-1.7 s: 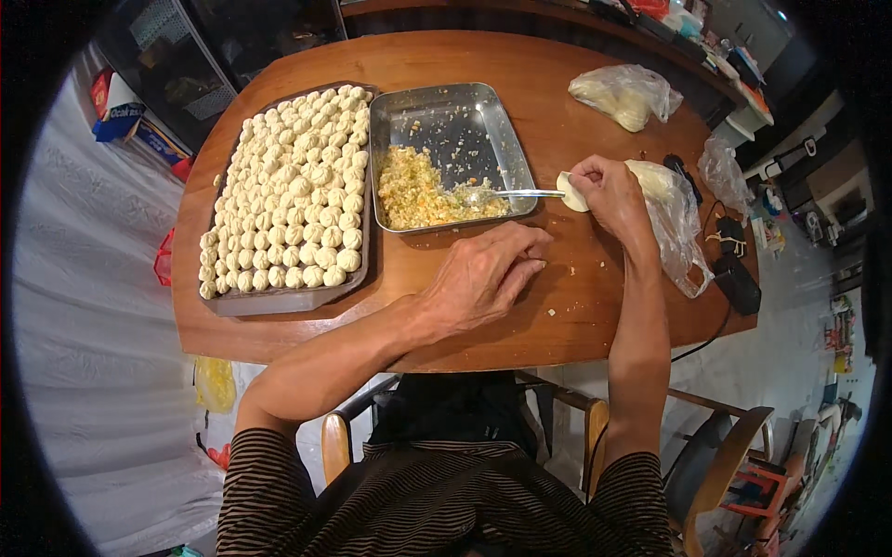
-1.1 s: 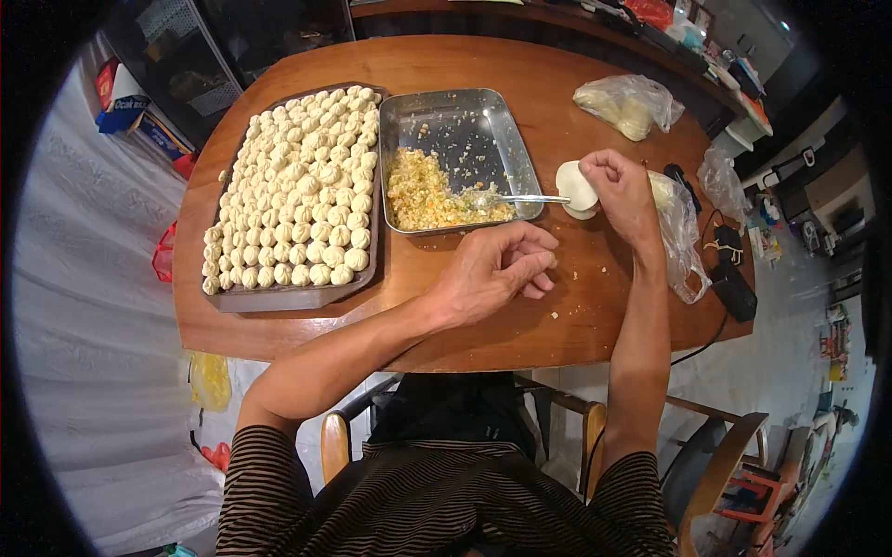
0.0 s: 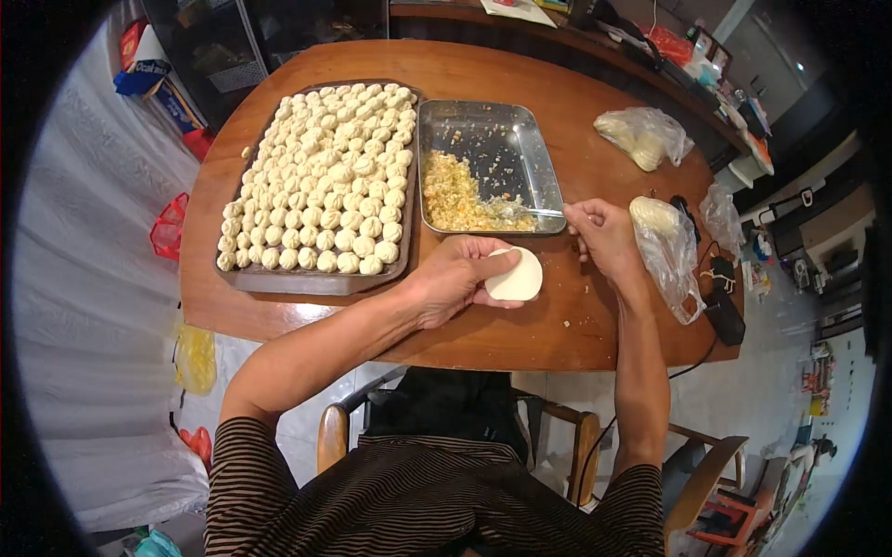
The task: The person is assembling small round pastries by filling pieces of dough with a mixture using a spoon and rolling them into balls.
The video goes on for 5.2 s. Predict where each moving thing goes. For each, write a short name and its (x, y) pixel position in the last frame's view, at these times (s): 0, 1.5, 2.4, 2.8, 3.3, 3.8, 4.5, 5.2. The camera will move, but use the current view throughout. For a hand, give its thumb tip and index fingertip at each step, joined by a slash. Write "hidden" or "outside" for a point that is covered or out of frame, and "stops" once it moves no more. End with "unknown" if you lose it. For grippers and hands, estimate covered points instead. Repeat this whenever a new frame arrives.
round dough wrapper: (514, 276) (457, 190) (441, 171) (440, 173) (455, 184) (465, 189) stops
metal spoon: (531, 212) (530, 168) (526, 177) (531, 181) (546, 157) (531, 159) (525, 176) (536, 191)
left hand: (516, 253)/(527, 265) (454, 171)/(470, 173) (444, 171)/(450, 151) (440, 172)/(446, 156) (453, 184)/(461, 166) (466, 197)/(475, 173) (470, 183)/(479, 173) (464, 175)/(478, 174)
right hand: (567, 207)/(570, 215) (547, 153)/(538, 161) (539, 160)/(532, 168) (548, 161)/(540, 170) (577, 142)/(563, 148) (558, 156)/(546, 156) (538, 179)/(534, 179) (551, 166)/(548, 176)

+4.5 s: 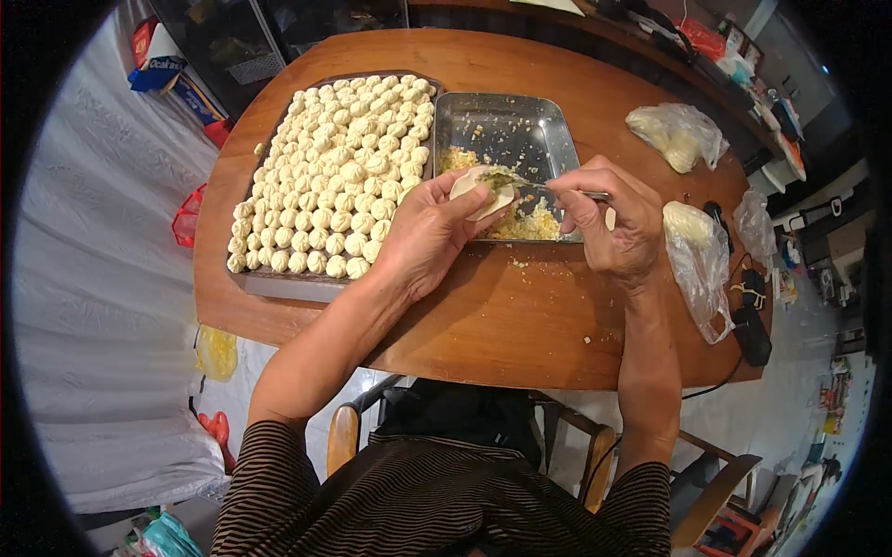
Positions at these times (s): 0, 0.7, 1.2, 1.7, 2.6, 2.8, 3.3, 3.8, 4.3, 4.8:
round dough wrapper: (482, 194) (483, 194) (512, 227) (516, 221) (509, 214) (506, 211) (504, 217) (503, 221) (497, 211) (497, 215)
metal spoon: (544, 187) (560, 197) (559, 211) hidden hidden hidden hidden hidden hidden hidden
left hand: (487, 186)/(498, 174) (480, 178)/(497, 175) (520, 218)/(529, 213) (529, 224)/(532, 209) (516, 207)/(518, 202) (512, 207)/(513, 198) (509, 208)/(512, 204) (511, 213)/(512, 207) (506, 214)/(500, 192) (506, 212)/(505, 201)
right hand: (561, 187)/(556, 186) (578, 167)/(575, 177) (605, 179)/(615, 181) (535, 213)/(534, 208) (533, 202)/(533, 199) (531, 202)/(530, 200) (528, 206)/(529, 201) (526, 211)/(524, 206) (528, 206)/(527, 205) (522, 214)/(526, 205)

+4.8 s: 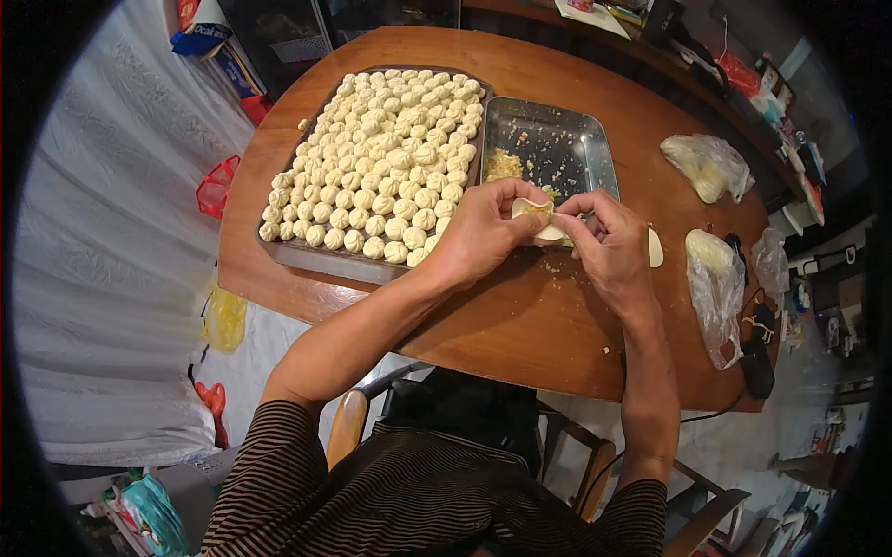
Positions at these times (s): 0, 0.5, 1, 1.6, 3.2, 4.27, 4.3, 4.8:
round dough wrapper: (538, 219) (541, 223) (541, 217) (542, 220) (555, 201) (543, 195) stops
left hand: (547, 217)/(546, 207) (549, 220)/(547, 206) (541, 207)/(544, 203) (544, 213)/(543, 201) (545, 197)/(553, 187) (545, 219)/(547, 180) stops
right hand: (562, 221)/(566, 213) (565, 217)/(566, 212) (564, 216)/(569, 212) (562, 216)/(562, 209) (576, 204)/(577, 203) (561, 206)/(566, 204) (561, 206)/(566, 202) (560, 208)/(564, 192)

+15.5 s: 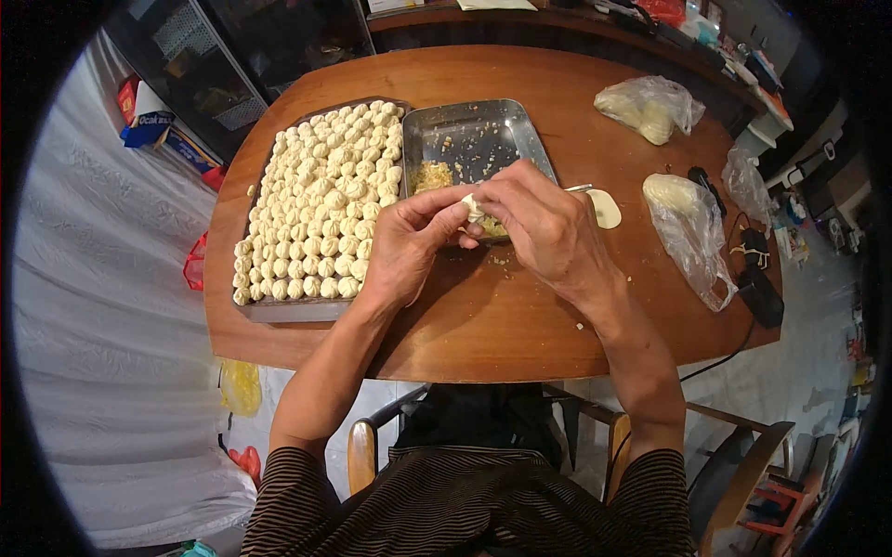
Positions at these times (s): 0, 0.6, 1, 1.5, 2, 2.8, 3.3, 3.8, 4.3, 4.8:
left hand: (464, 208)/(475, 189) (466, 212)/(478, 190) (464, 213)/(477, 189) (464, 212)/(476, 188) (455, 204)/(462, 176) (457, 206)/(464, 180) (446, 196)/(454, 173) (452, 200)/(464, 177) (456, 201)/(464, 180) (461, 205)/(463, 174)
right hand: (495, 204)/(493, 194) (494, 205)/(501, 198) (490, 205)/(498, 198) (494, 198)/(496, 191) (495, 207)/(481, 190) (494, 206)/(491, 195) (481, 216)/(483, 176) (484, 215)/(483, 178) (486, 208)/(484, 179) (491, 205)/(483, 166)

